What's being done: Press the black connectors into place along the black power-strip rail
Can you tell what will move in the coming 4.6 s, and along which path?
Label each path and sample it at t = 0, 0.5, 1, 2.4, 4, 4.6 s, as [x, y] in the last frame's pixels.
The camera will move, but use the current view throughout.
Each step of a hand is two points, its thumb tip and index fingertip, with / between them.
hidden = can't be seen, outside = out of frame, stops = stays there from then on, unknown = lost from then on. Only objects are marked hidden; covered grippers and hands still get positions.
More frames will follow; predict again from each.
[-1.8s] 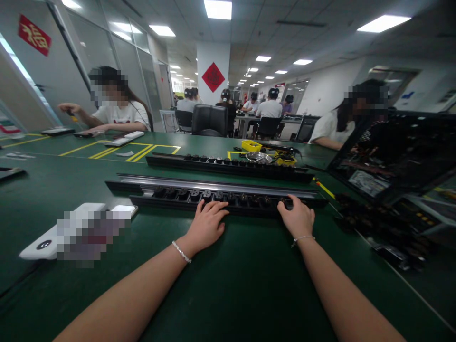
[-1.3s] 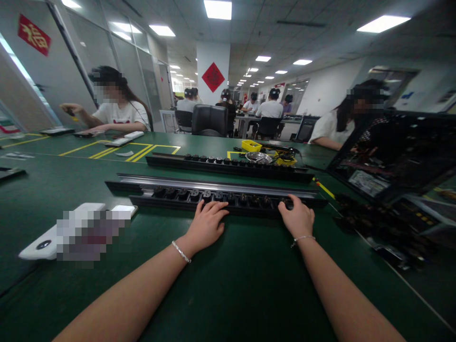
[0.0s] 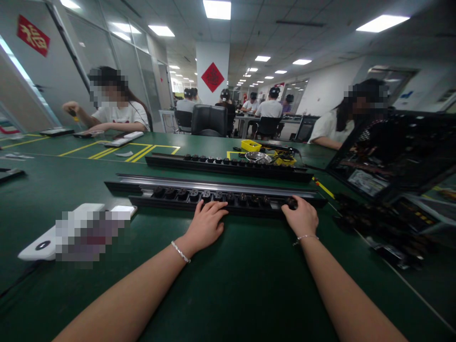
black socket connector: [292, 203] [294, 203] [295, 203] [304, 204] [313, 204] [341, 216]
right hand: [286, 205]/[293, 197] [285, 205]/[296, 197] [287, 205]/[297, 197] [295, 206]/[302, 197] [304, 207]/[309, 200] [333, 220]/[339, 211]

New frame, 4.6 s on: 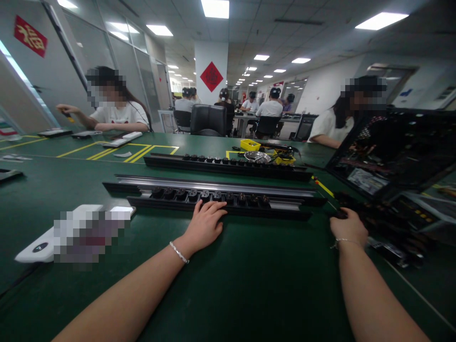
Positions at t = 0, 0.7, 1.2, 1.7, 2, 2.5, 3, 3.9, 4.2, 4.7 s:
black socket connector: [264, 200] [267, 200] [271, 203] [272, 202] [271, 202] [273, 203] [276, 203] [277, 202] stops
right hand: [332, 219]/[338, 210] [267, 200]/[272, 194] [265, 201]/[266, 196] [265, 201]/[267, 196] [264, 202]/[267, 196] [268, 202]/[269, 197] [271, 203]/[272, 198] [273, 201]/[273, 196] [273, 202]/[274, 196] [274, 202]/[278, 194]

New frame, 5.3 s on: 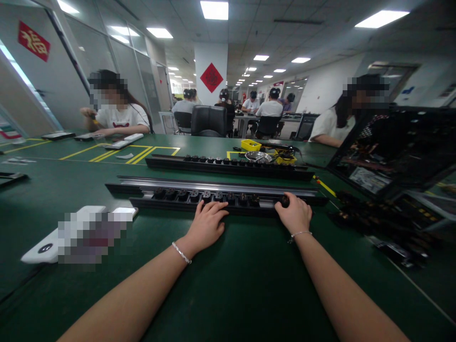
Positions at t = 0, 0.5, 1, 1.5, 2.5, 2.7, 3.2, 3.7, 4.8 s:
black socket connector: [284, 201] [287, 201] [289, 202] [289, 202] [296, 202] [296, 202] [298, 202] [301, 202] [316, 203]
right hand: [279, 203]/[284, 195] [282, 203]/[286, 195] [282, 202]/[289, 195] [284, 203]/[289, 196] [290, 203]/[294, 195] [291, 203]/[295, 195] [294, 204]/[295, 195] [296, 203]/[299, 194] [309, 205]/[315, 197]

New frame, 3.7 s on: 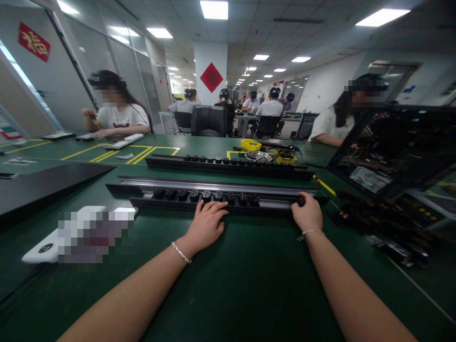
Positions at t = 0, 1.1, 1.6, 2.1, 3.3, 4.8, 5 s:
black socket connector: [301, 201] [316, 203] [342, 210] [342, 209] hidden hidden hidden
black socket connector: [254, 199] [254, 199] [254, 199] [254, 199] [260, 200] stops
right hand: [296, 203]/[299, 194] [309, 205]/[315, 196] [331, 209]/[337, 206] [335, 211]/[334, 205] [252, 199]/[261, 194] [260, 201]/[262, 195] [261, 201]/[263, 194]

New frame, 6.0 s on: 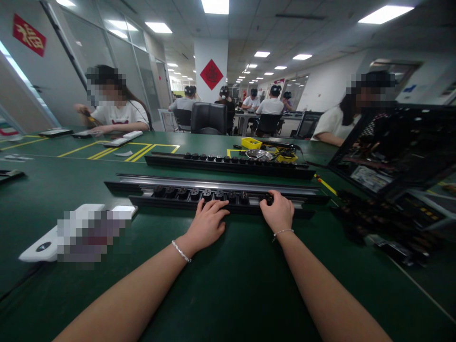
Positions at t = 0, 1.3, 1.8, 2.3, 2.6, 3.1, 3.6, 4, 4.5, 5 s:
black socket connector: [269, 199] [278, 200] [278, 201] [276, 200] [278, 200] [280, 200] stops
right hand: [266, 201]/[268, 193] [272, 202]/[280, 194] [271, 201]/[280, 196] [271, 202]/[279, 195] [273, 201]/[278, 196] [276, 202]/[280, 195] stops

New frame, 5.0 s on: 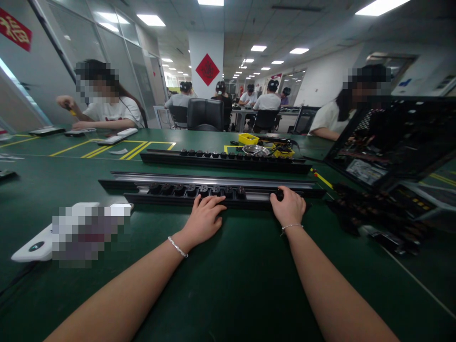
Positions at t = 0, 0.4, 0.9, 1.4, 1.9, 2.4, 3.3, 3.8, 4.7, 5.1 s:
black socket connector: [279, 195] [280, 194] [282, 194] [283, 194] [284, 195] [284, 194] [286, 194] [287, 194] [291, 194] [295, 195]
right hand: [274, 195]/[277, 189] [276, 195]/[280, 188] [278, 195]/[283, 188] [278, 195]/[284, 188] [279, 195]/[284, 189] [279, 195]/[284, 189] [281, 195]/[288, 188] [281, 195]/[287, 188] [286, 196]/[292, 189] [285, 195]/[295, 189]

